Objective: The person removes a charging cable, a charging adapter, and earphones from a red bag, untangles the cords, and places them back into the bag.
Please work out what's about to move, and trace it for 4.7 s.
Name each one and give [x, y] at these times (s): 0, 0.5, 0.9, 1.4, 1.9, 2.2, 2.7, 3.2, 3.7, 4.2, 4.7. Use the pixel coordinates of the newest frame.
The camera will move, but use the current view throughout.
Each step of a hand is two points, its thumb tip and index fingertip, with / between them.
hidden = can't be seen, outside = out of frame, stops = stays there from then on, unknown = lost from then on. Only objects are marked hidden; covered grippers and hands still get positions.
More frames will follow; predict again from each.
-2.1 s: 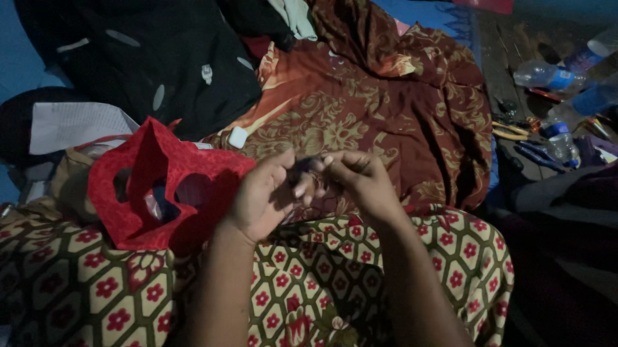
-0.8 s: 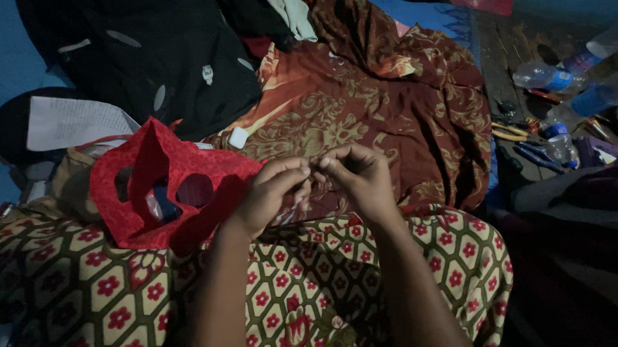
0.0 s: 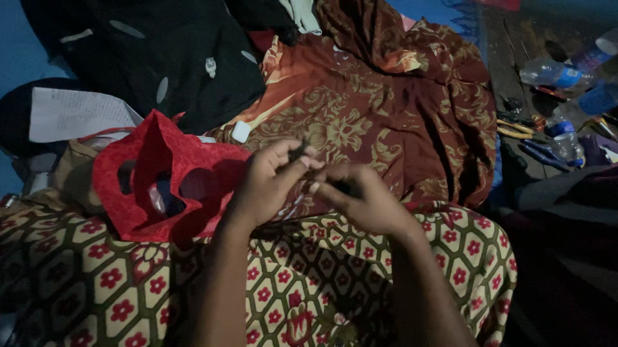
black wired earphones: [299, 154] [305, 171] [284, 142] [307, 166] [287, 154] [293, 154] [297, 169] [306, 164] [301, 149] [308, 181] [299, 152]
left hand: [305, 159]/[313, 154] [309, 175]/[311, 185] [279, 135]/[291, 132] [313, 167]/[308, 182] [296, 147]/[305, 156] [303, 153]/[301, 151] [306, 169]/[306, 180] [306, 159]/[315, 168] [309, 152]/[304, 145] [275, 138]/[327, 188] [238, 122]/[316, 137]
right hand: [316, 189]/[311, 185] [323, 163]/[322, 169] [307, 177]/[300, 180] [332, 155]/[330, 158] [311, 172]/[304, 172] [304, 184]/[299, 188] [313, 170]/[314, 168] [325, 155]/[316, 161] [312, 178]/[309, 178] [346, 152]/[339, 156] [340, 146]/[320, 152]

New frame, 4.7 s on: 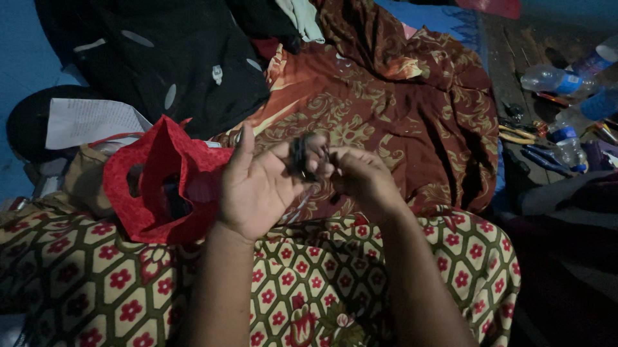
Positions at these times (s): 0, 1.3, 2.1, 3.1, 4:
black wired earphones: [300, 156] [285, 150] [299, 154] [306, 167] [309, 168]
left hand: [242, 127]/[317, 141] [293, 149]/[295, 138] [305, 165]/[310, 146] [313, 176]/[316, 163] [302, 163]/[305, 150]
right hand: [341, 150]/[321, 156] [313, 188]/[303, 168] [322, 167]/[318, 150] [324, 158]/[309, 152] [342, 150]/[321, 151]

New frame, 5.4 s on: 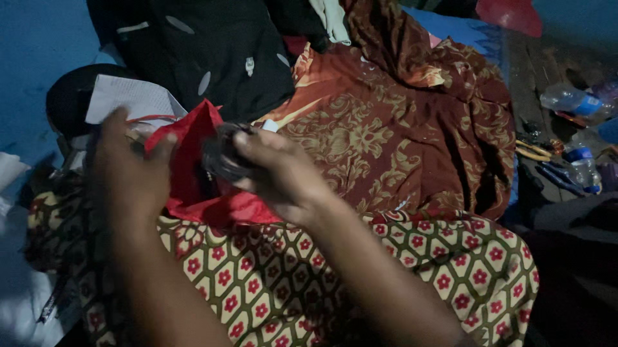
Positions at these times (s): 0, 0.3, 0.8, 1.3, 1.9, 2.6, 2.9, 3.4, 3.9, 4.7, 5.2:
black wired earphones: [226, 152] [199, 157] hidden hidden hidden hidden hidden hidden hidden hidden hidden
red fabric bag: [201, 172] [244, 175] [276, 181] [289, 188] [258, 176] [294, 174] [305, 185] [348, 160] [364, 157] [307, 175] [309, 175]
left hand: [171, 139]/[132, 112] [187, 162]/[176, 154] [243, 142]/[238, 145] [270, 150]/[265, 148] [220, 137]/[217, 153] [312, 160]/[309, 140] [327, 181]/[328, 170] [343, 150]/[350, 136] [352, 156]/[353, 154] [284, 175]/[274, 162] [304, 168]/[299, 148]
right hand: [245, 142]/[234, 140] [212, 140]/[206, 148] [269, 165]/[272, 160] [286, 181]/[281, 170] [304, 165]/[323, 135] [312, 160]/[300, 128] [328, 131]/[327, 104] [403, 78]/[406, 76] [387, 67]/[390, 64] [302, 186]/[302, 166] [317, 163]/[326, 139]

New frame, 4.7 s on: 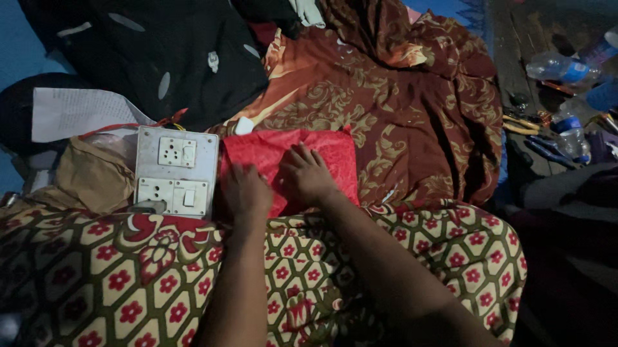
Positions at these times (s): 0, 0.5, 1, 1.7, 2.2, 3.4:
left hand: [263, 175]/[252, 162] [283, 167]/[277, 145] [307, 173]/[285, 151] [177, 161]/[223, 108] [285, 166]/[264, 115] [297, 167]/[276, 124]
right hand: [284, 184]/[283, 163] [298, 159]/[306, 133] [302, 161]/[324, 135] [429, 144]/[372, 109] [324, 177]/[349, 127] [325, 173]/[345, 136]

